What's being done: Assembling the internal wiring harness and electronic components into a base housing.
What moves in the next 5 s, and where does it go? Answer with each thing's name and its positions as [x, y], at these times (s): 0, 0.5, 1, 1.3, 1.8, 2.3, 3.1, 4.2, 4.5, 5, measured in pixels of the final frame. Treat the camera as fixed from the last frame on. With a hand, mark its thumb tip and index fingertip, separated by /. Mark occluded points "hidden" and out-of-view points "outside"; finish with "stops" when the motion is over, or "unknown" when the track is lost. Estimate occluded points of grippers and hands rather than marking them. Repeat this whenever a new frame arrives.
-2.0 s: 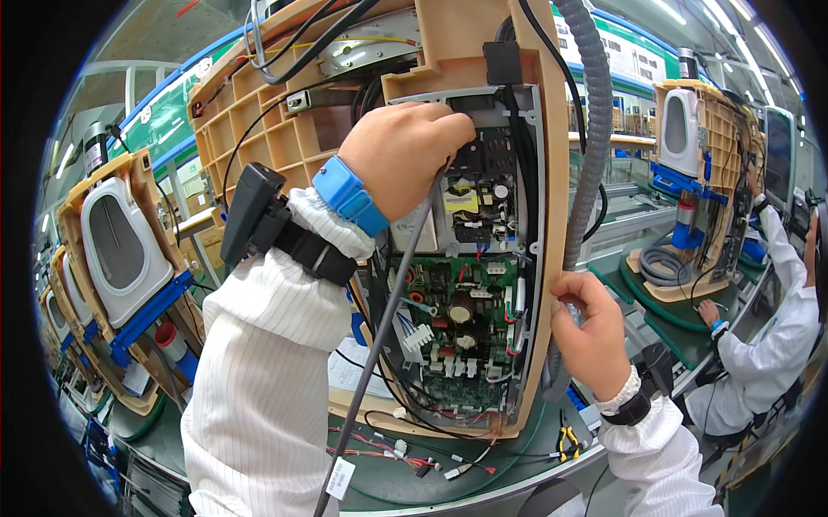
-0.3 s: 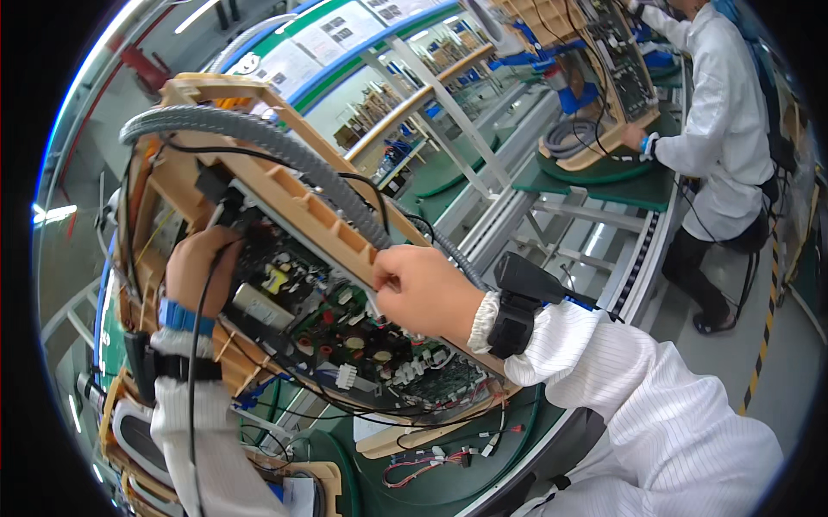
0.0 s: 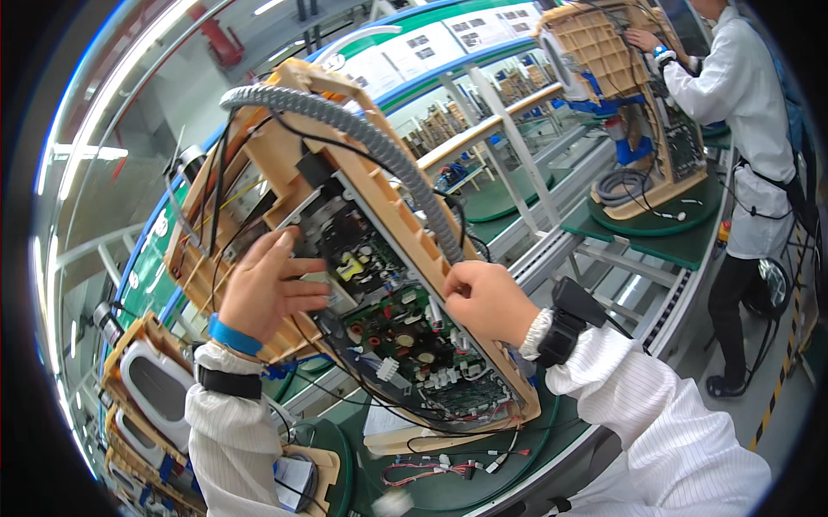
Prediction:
dark gray cable with white plug and label: [331, 326] [314, 243] [319, 222] [321, 219] [304, 267] [296, 251] [312, 230] [331, 208] [332, 210] [325, 212]
left hand: [298, 248]/[295, 233] [317, 246]/[314, 232] [315, 233]/[312, 231] [313, 234]/[312, 231] [303, 283]/[294, 268] [279, 269]/[280, 258] [300, 243]/[302, 232] [314, 239]/[325, 216] [312, 243]/[324, 217] [308, 242]/[319, 219]
right hand: [452, 298]/[451, 293] [457, 306]/[456, 303] [460, 310]/[459, 306] [460, 316]/[457, 311] [459, 280]/[448, 267] [320, 247]/[321, 230] [322, 223]/[348, 217] [368, 214]/[354, 200] [365, 218]/[363, 209] [368, 226]/[356, 214]

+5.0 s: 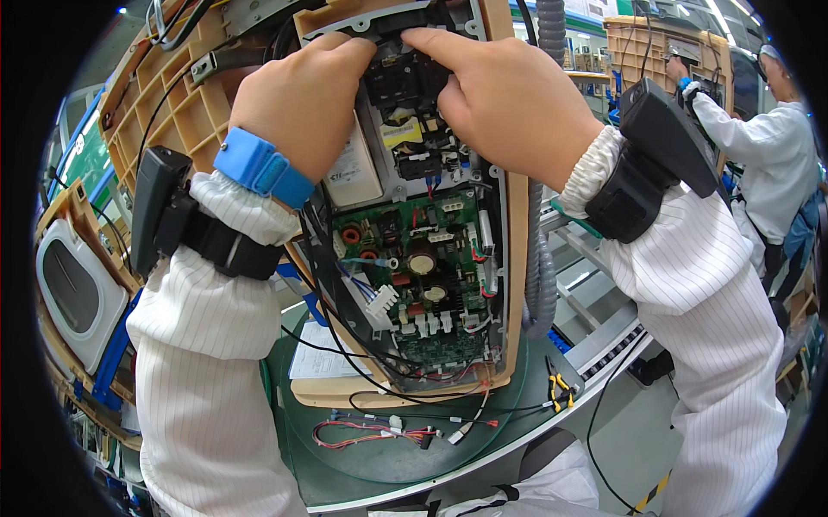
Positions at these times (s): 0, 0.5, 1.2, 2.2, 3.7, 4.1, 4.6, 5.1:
dark gray cable with white plug and label: [389, 40] [387, 43] [384, 37] [366, 51] [363, 150] [373, 185] [385, 193] [384, 203]
left hand: [333, 78]/[366, 52] [333, 78]/[370, 54] [325, 77]/[352, 49] [325, 79]/[338, 60] [389, 200]/[374, 171] [391, 224]/[379, 195] [382, 213]/[378, 183] [400, 210]/[375, 183]
right hand: [453, 82]/[436, 62] [445, 77]/[425, 41] [445, 83]/[433, 51] [467, 92]/[453, 71] [461, 116]/[464, 104] [553, 198]/[539, 162] [535, 272]/[525, 220] [536, 273]/[521, 230]

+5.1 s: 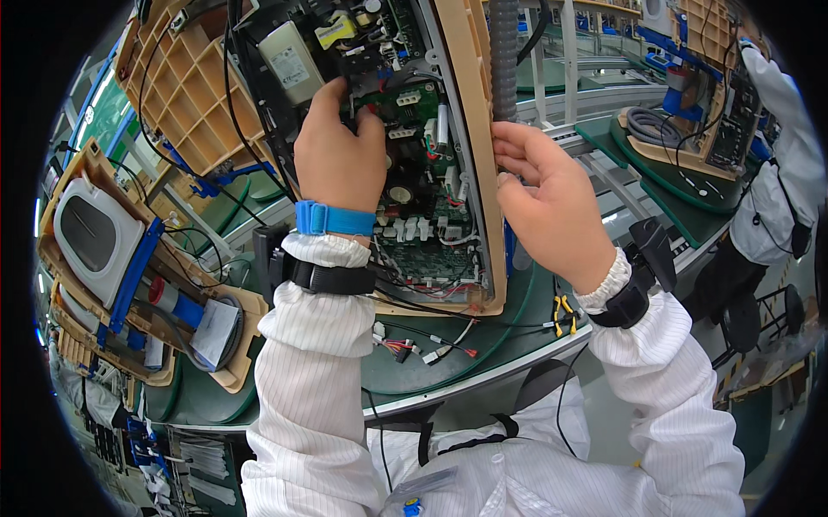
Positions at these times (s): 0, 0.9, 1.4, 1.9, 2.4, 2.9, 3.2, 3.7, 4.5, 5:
dark gray cable with white plug and label: [349, 103] [333, 105] [327, 78] [333, 81] [327, 77] [327, 95] [342, 90] [353, 81] [354, 113] [360, 110]
left hand: [363, 109]/[341, 86] [357, 92]/[332, 83] [348, 83]/[318, 97] [332, 75]/[335, 84] [319, 86]/[333, 82] [354, 101]/[306, 61] [360, 94]/[325, 36] [361, 84]/[324, 25] [355, 123]/[350, 96] [354, 114]/[348, 95]
right hand: [507, 177]/[495, 130] [504, 185]/[493, 139] [505, 193]/[495, 143] [497, 190]/[486, 149] [498, 187]/[488, 143] [511, 195]/[498, 147] [513, 196]/[500, 146] [514, 197]/[501, 148] [513, 206]/[503, 153] [509, 205]/[502, 151]

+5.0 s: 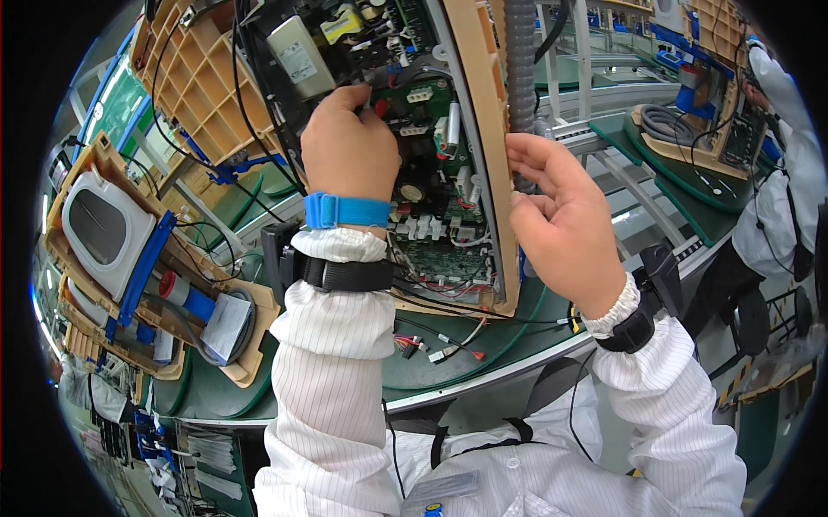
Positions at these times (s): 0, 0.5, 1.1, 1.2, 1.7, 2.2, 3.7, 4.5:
dark gray cable with white plug and label: [367, 101] [373, 96] [371, 104] [370, 106] [369, 103] [372, 103] [378, 99] [394, 88]
left hand: [361, 105]/[355, 87] [373, 111]/[370, 85] [353, 142]/[377, 122] [357, 148]/[384, 128] [368, 140]/[363, 133] [367, 142]/[379, 150] [410, 118]/[395, 114] [420, 112]/[404, 119]
right hand: [520, 196]/[511, 140] [516, 186]/[512, 132] [523, 192]/[510, 140] [523, 194]/[509, 141] [524, 201]/[513, 144] [524, 204]/[512, 146] [522, 210]/[512, 151] [512, 175]/[517, 131]

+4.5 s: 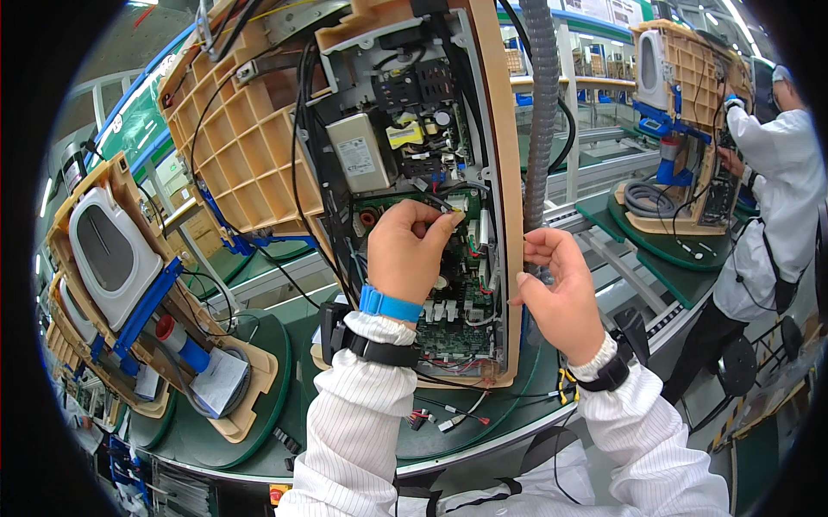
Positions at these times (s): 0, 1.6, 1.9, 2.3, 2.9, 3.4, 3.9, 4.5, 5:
left hand: [446, 217]/[431, 221] [445, 218]/[442, 218] [457, 212]/[451, 200] [447, 224]/[443, 217] [492, 338]/[493, 317] outside [434, 509]/[432, 510] stops
right hand: [522, 276]/[527, 238] [483, 211]/[519, 181] [489, 213]/[511, 177] [495, 229]/[511, 191] [500, 222]/[514, 175] [503, 221]/[521, 165] [525, 115]/[519, 64] [465, 68]/[461, 44] [477, 69]/[470, 46]

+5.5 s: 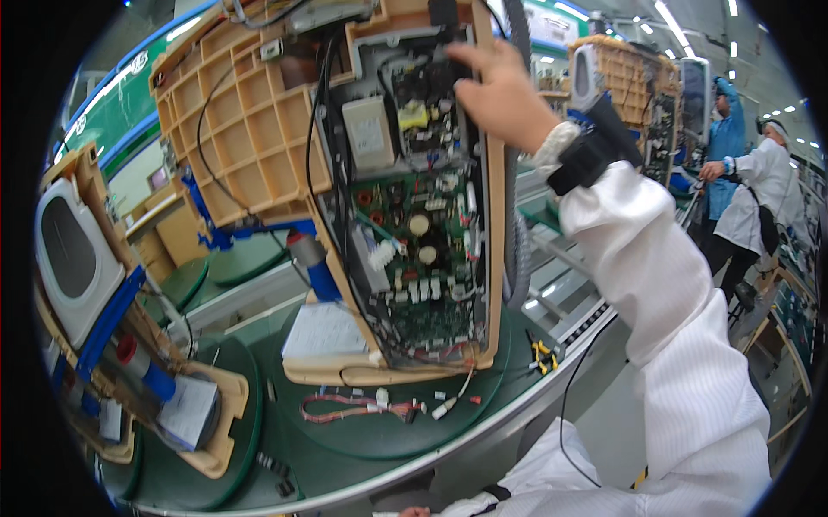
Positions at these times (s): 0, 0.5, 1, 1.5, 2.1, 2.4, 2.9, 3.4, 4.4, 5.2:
long black cable with small connector: [395, 361] [395, 361] [395, 361] [395, 361] [395, 361] [395, 361] [395, 361] [395, 361] [418, 359] [430, 399]
left hand: [426, 511]/[426, 512] outside [417, 515]/outside [413, 516]/outside outside outside outside outside outside outside
right hand: [464, 86]/[454, 54] [523, 385]/[521, 390] [520, 444]/[516, 450] [512, 443]/[518, 453] [513, 439]/[514, 449] [517, 443]/[512, 447] [516, 445]/[511, 447] [516, 445]/[511, 448] [435, 387]/[431, 383] [525, 470]/[517, 465]

